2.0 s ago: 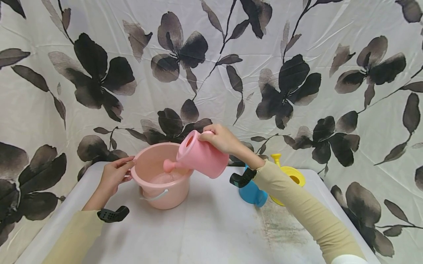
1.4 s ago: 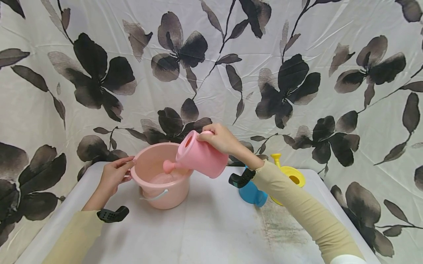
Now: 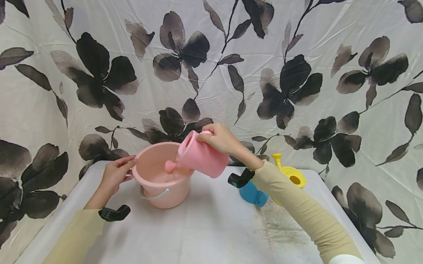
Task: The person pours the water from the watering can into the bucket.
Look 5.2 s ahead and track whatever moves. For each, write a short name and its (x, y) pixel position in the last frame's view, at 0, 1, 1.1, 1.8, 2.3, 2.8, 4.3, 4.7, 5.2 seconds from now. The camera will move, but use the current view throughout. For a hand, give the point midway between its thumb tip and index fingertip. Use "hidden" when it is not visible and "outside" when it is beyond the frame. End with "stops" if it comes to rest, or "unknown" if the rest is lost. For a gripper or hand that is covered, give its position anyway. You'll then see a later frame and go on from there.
pink watering can: (203, 155) (202, 156) (201, 157) (200, 155) (200, 155) (199, 153) (204, 160) (204, 162) (207, 164)
right hand: (197, 139) (196, 140) (196, 141) (193, 139) (193, 139) (194, 138) (204, 149) (206, 154) (214, 158)

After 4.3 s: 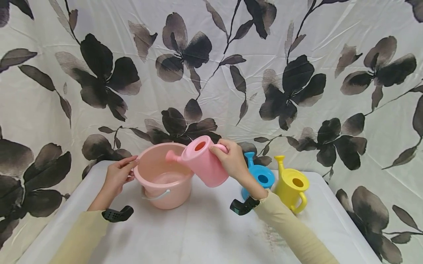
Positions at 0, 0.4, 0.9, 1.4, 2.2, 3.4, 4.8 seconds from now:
pink watering can: (207, 161) (207, 163) (210, 165) (213, 168) (221, 176) (223, 184) (223, 185)
right hand: (206, 150) (208, 155) (216, 159) (224, 165) (229, 175) (227, 183) (222, 195)

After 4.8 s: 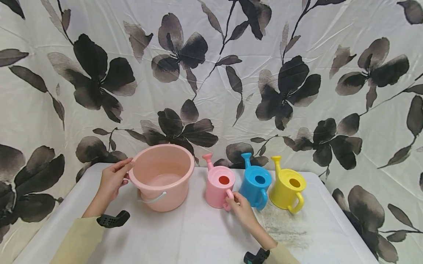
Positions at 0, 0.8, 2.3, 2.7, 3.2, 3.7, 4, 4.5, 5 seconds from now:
blue watering can: (255, 186) (255, 186) (256, 187) (258, 189) (259, 190) (261, 193) (263, 193) (267, 189) (267, 184)
right hand: (220, 196) (260, 189) (257, 192) (261, 195) (264, 195) (267, 193) (271, 191) (278, 187) (279, 180)

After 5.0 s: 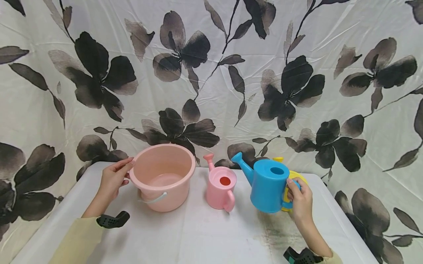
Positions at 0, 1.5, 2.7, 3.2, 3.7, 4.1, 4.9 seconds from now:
blue watering can: (269, 186) (227, 173) (212, 164) (211, 163) stops
right hand: (281, 182) (240, 164) (219, 151) (216, 148) (214, 146) stops

